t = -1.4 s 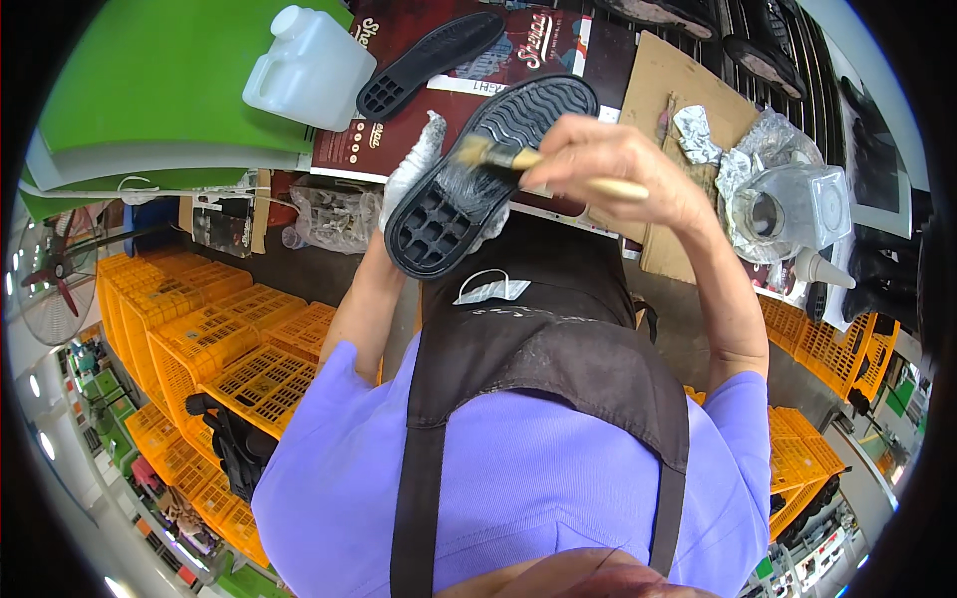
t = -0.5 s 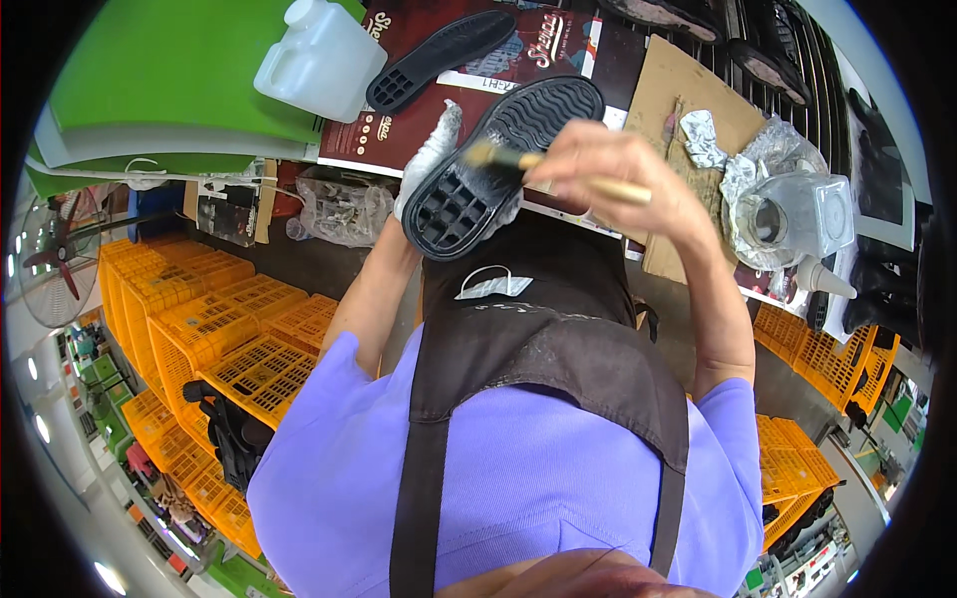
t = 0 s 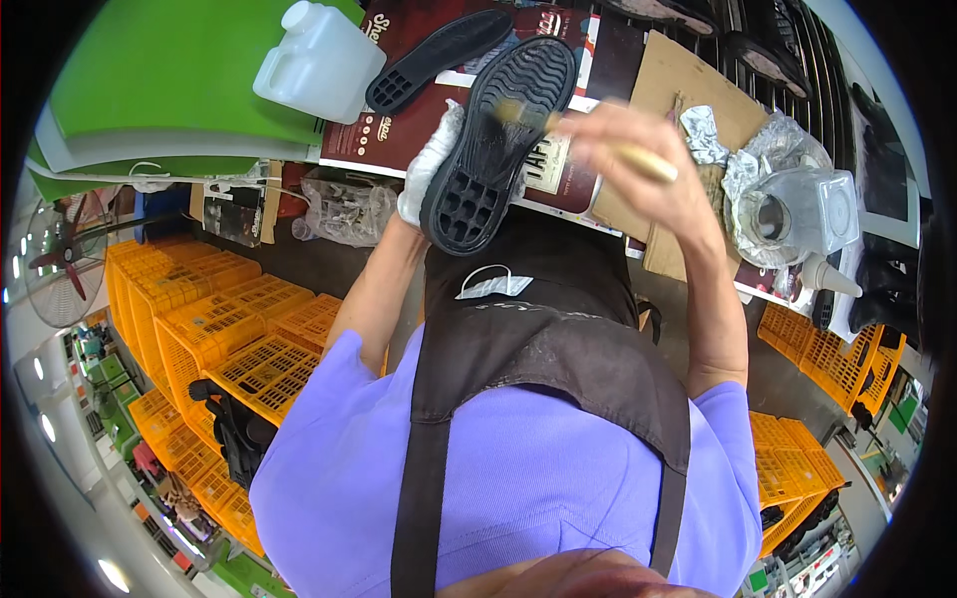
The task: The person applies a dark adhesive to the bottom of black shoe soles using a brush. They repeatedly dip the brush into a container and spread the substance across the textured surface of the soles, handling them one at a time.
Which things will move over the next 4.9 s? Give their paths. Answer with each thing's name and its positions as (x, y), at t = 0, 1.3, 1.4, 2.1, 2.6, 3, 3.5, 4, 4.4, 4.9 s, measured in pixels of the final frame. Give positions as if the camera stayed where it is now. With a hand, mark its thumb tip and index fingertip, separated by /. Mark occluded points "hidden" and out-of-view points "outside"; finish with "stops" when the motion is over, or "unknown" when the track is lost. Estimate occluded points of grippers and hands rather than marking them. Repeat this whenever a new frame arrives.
black shoe sole: (496, 144) (452, 106) (464, 51) hidden hidden hidden hidden hidden hidden hidden
black shoe sole: (438, 57) (438, 57) (438, 57) (438, 57) (438, 57) (455, 41) (488, 61) (576, 87) (648, 135) (624, 124)
wooden-handled brush: (583, 136) (617, 177) (652, 166) (769, 193) (749, 212) (745, 211) (797, 248) (789, 259) (778, 261) (792, 270)
left hand: (445, 108)/(514, 114) (503, 111)/(501, 68) (502, 111)/(509, 75) unknown
right hand: (580, 143)/(564, 121) (649, 146)/(626, 169) (688, 146)/(665, 160) (802, 200)/(787, 200) (774, 204)/(758, 203) (762, 204)/(747, 197) (797, 233)/(792, 236) (792, 240)/(780, 242) (773, 259)/(773, 250) (800, 271)/(794, 262)

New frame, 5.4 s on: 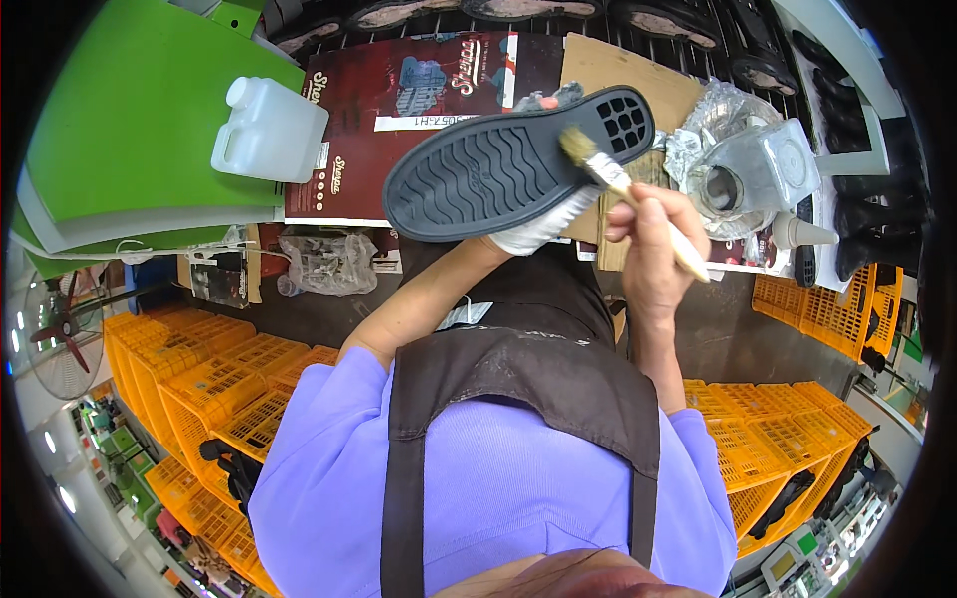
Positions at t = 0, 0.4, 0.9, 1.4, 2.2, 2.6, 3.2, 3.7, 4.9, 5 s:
black shoe sole: (516, 164) (511, 170) (506, 166) (511, 163) (534, 195) (514, 173) (481, 150) (463, 157) (461, 253) (463, 255)
wooden-handled brush: (631, 197) (586, 185) (617, 177) (526, 194) (579, 135) (581, 128) (543, 175) (531, 202) (503, 246) (504, 248)
left hand: (599, 195)/(565, 109) (573, 185)/(551, 115) (589, 184)/(565, 120) (575, 198)/(571, 171) (532, 282)/(553, 247) (475, 175)/(530, 186) (436, 134)/(499, 135) (430, 121)/(488, 112) (491, 254)/(515, 236) (488, 247)/(512, 235)
right hand: (646, 204)/(633, 190) (596, 187)/(583, 178) (626, 172)/(611, 162) (528, 188)/(514, 183) (580, 130)/(565, 125) (577, 119)/(562, 118) (537, 172)/(525, 163) (529, 201)/(516, 197) (520, 266)/(502, 254) (522, 267)/(505, 258)

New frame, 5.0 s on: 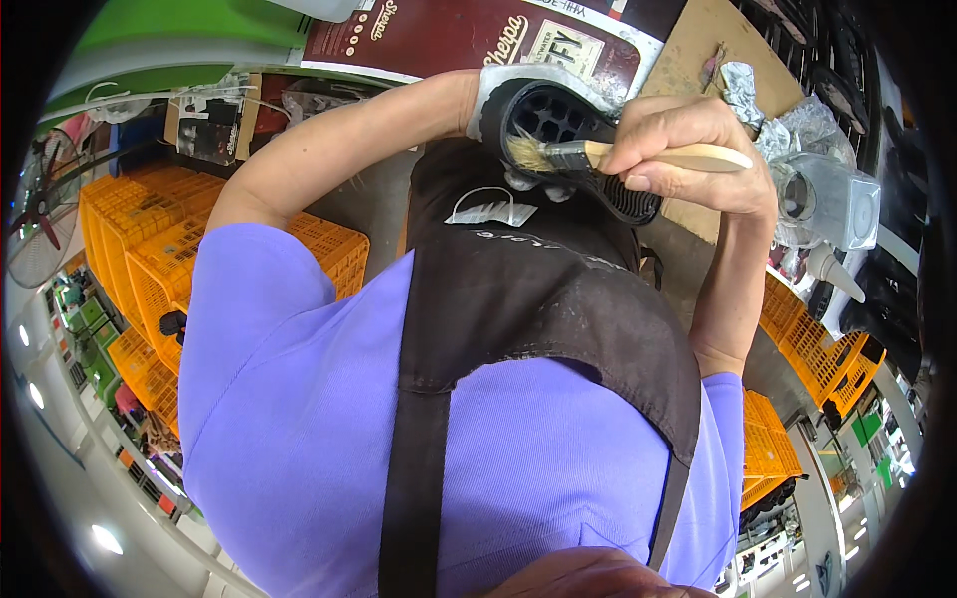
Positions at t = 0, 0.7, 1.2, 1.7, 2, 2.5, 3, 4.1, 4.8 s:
black shoe sole: (571, 145) outside (558, 41) (578, 49) (579, 83) (585, 68) (545, 98) (561, 30) (451, 42)
wooden-handled brush: (621, 157) (766, 120) (660, 81) (596, 81) (640, 59) (686, 83) (669, 102) (669, 112) (681, 96)
left hand: (565, 145)/(595, 143) (620, 45)/outside (652, 65)/(650, 37) (645, 107)/(652, 86) (629, 132)/(644, 113) (579, 108)/(610, 83) (501, 6)/(575, 57) (567, 42)/outside (556, 74)/(558, 21)
right hand: (637, 189)/(617, 169) (791, 146)/(767, 116) (667, 72)/(638, 60) (589, 74)/(563, 73) (632, 59)/(611, 53) (681, 94)/(667, 76) (668, 124)/(657, 104) (653, 100)/(641, 107) (668, 86)/(663, 84)

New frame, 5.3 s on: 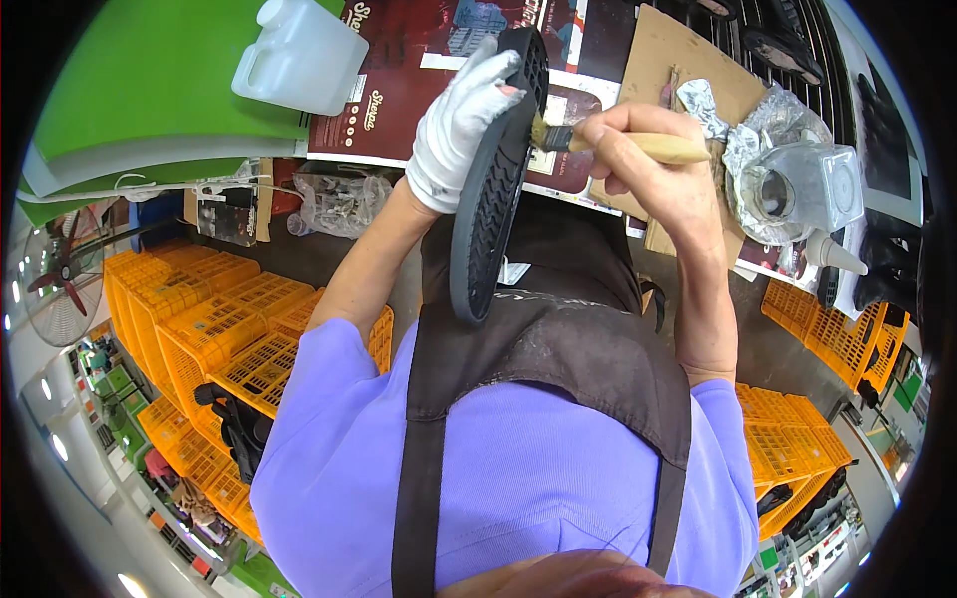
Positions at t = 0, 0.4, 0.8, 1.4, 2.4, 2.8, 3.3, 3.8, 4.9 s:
black shoe sole: (499, 167) (495, 145) (486, 104) (525, 150) (522, 134) (504, 135) (510, 152) (518, 140) (499, 167)
wooden-handled brush: (613, 144) (591, 198) (667, 123) (646, 83) (634, 57) (550, 191) (627, 97) (610, 105) (608, 129)
left hand: (509, 118)/(511, 87) (500, 94)/(499, 63) (437, 84)/(507, 87) (462, 108)/(540, 128) (496, 139)/(529, 118) (448, 103)/(511, 102) (455, 109)/(528, 131) (467, 101)/(538, 113) (464, 102)/(526, 131)
right hand: (593, 131)/(589, 147) (572, 186)/(565, 199) (681, 139)/(658, 118) (637, 89)/(631, 73) (619, 54)/(613, 49) (563, 213)/(537, 197) (621, 106)/(612, 91) (594, 123)/(585, 107) (605, 138)/(590, 127)

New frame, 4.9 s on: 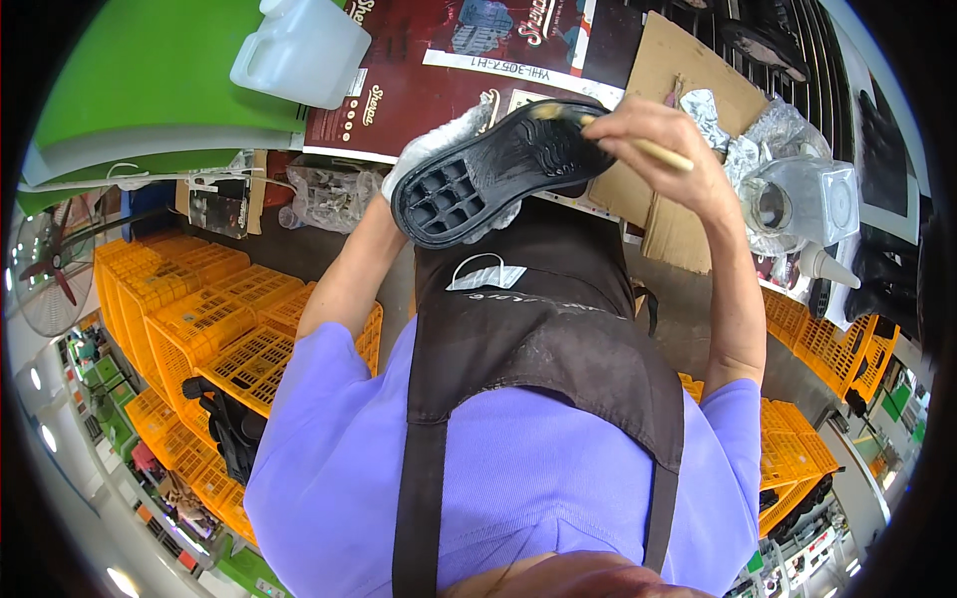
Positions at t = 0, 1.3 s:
black shoe sole: (501, 169) (499, 129)
left hand: (469, 102)/(530, 134) (452, 84)/(515, 96)
right hand: (609, 145)/(596, 134) (628, 140)/(610, 128)

